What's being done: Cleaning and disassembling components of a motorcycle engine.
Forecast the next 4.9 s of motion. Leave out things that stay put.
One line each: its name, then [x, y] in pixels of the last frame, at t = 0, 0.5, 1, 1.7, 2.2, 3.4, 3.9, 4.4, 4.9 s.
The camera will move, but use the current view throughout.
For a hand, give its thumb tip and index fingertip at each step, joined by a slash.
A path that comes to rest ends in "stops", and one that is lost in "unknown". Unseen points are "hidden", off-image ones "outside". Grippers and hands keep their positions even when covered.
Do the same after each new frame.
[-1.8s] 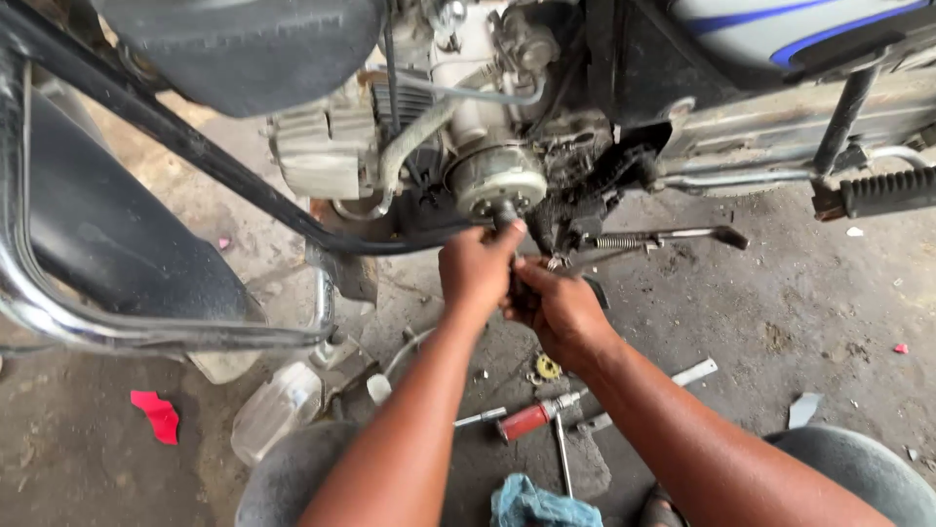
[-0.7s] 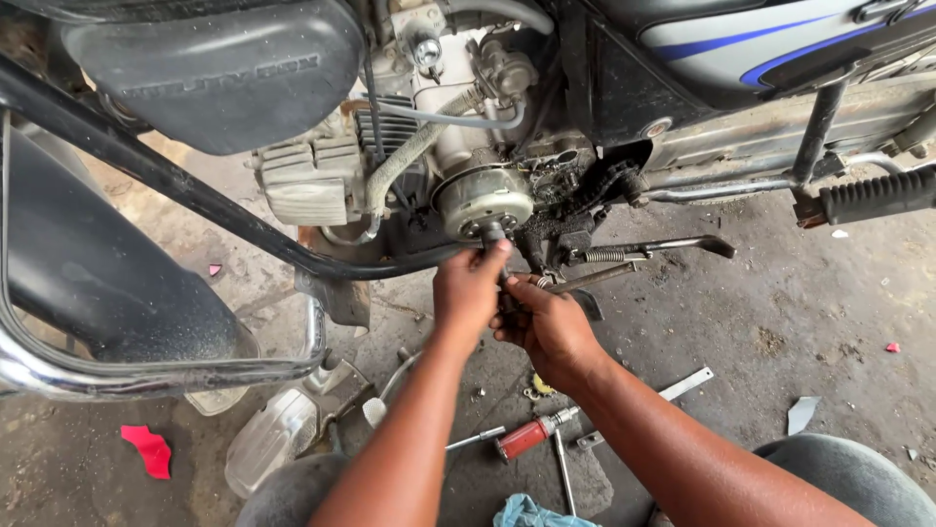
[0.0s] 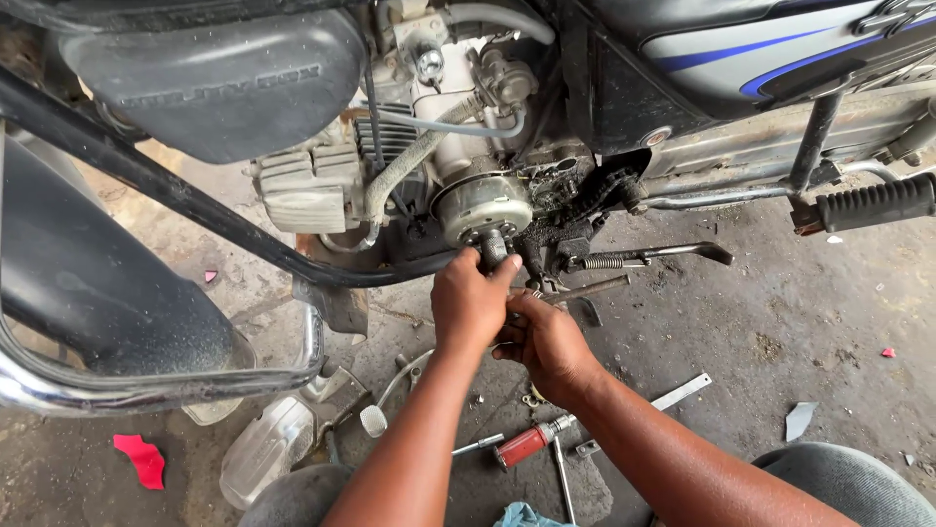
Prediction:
left hand: [515, 260]/[482, 268] [504, 254]/[506, 279] [506, 247]/[512, 275] [498, 249]/[512, 264] [527, 248]/[494, 269] [510, 245]/[507, 268] [509, 241]/[512, 272] [518, 255]/[520, 277] [511, 268]/[499, 286]
right hand: [514, 300]/[494, 304] [514, 305]/[498, 303] [514, 309]/[499, 305] [513, 306]/[499, 303] [510, 305]/[501, 307] [546, 278]/[532, 316] [554, 299]/[544, 339] outside/[573, 522] [491, 498]/[490, 461]

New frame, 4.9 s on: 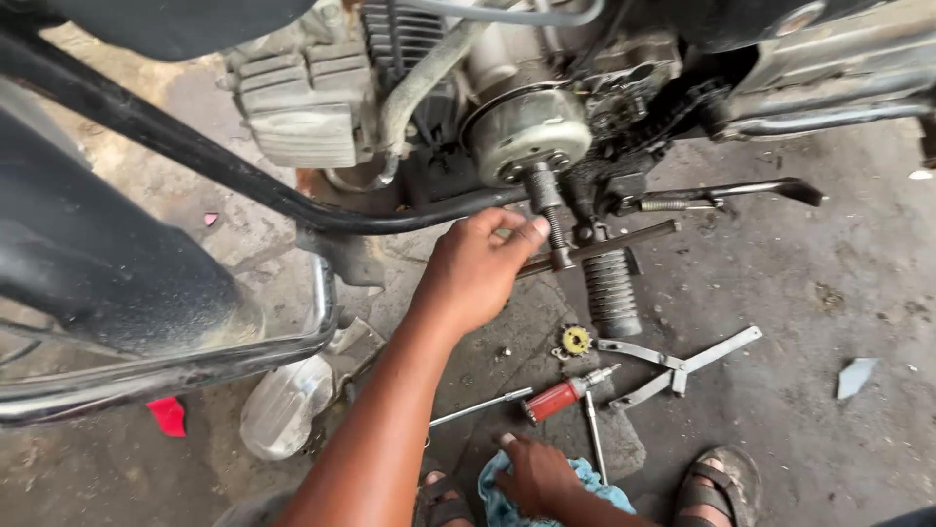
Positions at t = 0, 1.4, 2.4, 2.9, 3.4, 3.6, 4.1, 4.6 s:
T-handle flywheel puller: [556, 234] hidden [618, 221] [618, 221] [618, 221] [618, 221] [619, 242] [611, 233]
wooden-handled hammer: hidden outside hidden hidden hidden hidden outside [786, 332]

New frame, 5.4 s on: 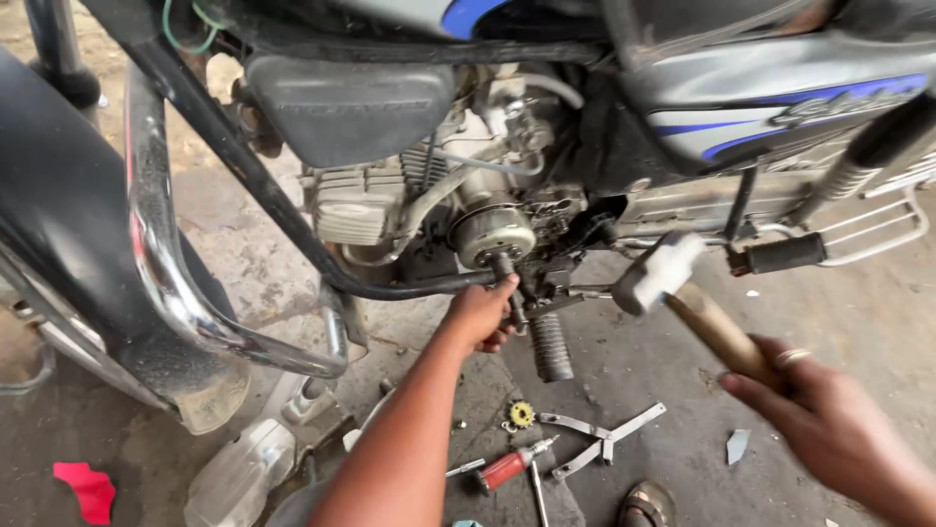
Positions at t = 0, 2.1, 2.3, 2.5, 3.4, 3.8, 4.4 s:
T-handle flywheel puller: [515, 302] [517, 312] [526, 326] [503, 317] [520, 314] [518, 303] [509, 321]
wooden-handled hammer: [709, 325] hidden [670, 400] [831, 349] [674, 396] [854, 353] [805, 377]
left hand: [516, 277]/[509, 316] [525, 274]/[515, 288] [524, 285]/[511, 296] [516, 276]/[506, 294] [526, 269]/[515, 284] [523, 267]/[518, 277] [518, 268]/[510, 280]

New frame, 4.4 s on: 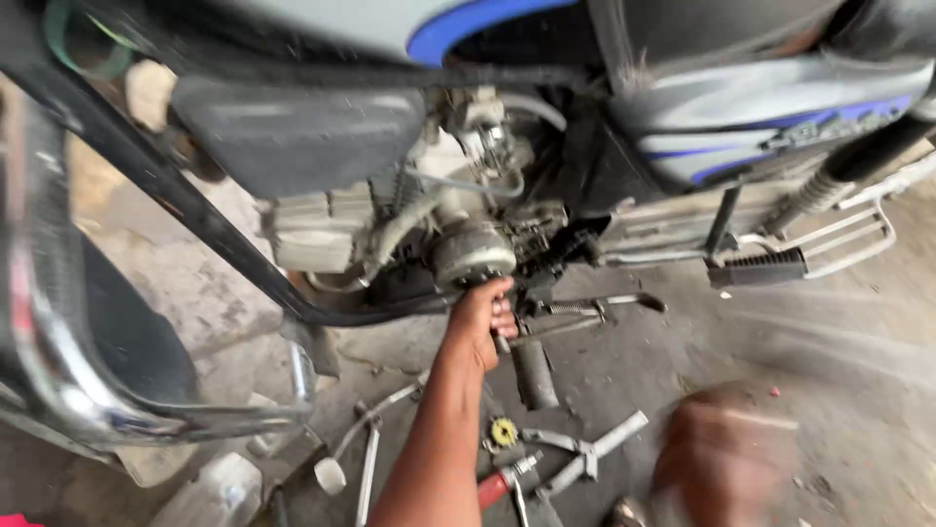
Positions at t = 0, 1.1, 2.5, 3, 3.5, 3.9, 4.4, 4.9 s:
T-handle flywheel puller: [499, 326] [496, 316] [502, 324] [529, 323] [522, 316] [517, 313] stops
wooden-handled hammer: [797, 373] [639, 360] hidden hidden outside stops
left hand: [506, 271]/[498, 283] [505, 273]/[496, 284] [513, 337]/[496, 363] [489, 333]/[481, 357] [509, 335]/[485, 326] [487, 335]/[472, 354] [515, 339]/[488, 311] [507, 329]/[484, 327]
right hand: [629, 438]/[639, 431] [640, 390]/[659, 398] outside/[541, 524] [538, 384]/[564, 329] [536, 325]/[500, 351] [495, 343]/[526, 302] [536, 317]/[511, 331] [467, 467]/[467, 457]

